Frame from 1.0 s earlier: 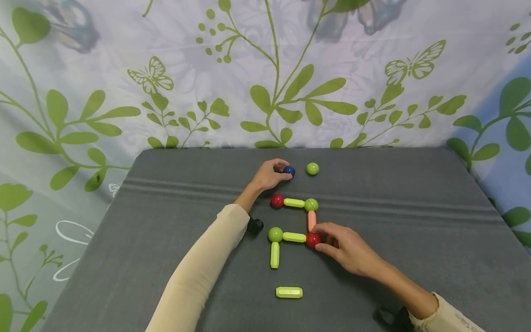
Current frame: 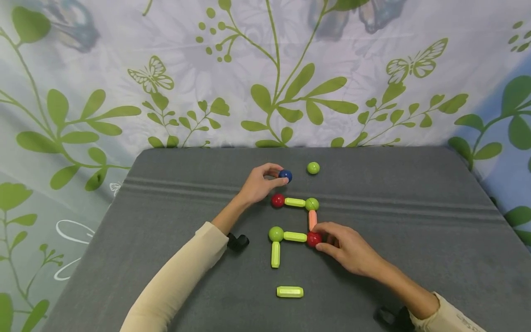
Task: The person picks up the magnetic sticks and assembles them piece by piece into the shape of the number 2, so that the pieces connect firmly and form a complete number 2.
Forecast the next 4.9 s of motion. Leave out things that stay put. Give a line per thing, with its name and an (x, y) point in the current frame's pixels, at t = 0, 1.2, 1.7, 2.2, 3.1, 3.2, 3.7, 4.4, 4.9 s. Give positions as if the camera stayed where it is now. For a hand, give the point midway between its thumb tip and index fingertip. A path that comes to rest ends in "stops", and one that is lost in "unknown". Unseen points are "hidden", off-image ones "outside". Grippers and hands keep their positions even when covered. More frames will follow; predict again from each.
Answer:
blue magnetic ball: (285, 176) (279, 261) (275, 272) stops
left hand: (290, 176) (281, 257) (279, 275) (279, 278) (283, 272) (283, 273) (281, 273) (278, 276) (277, 276)

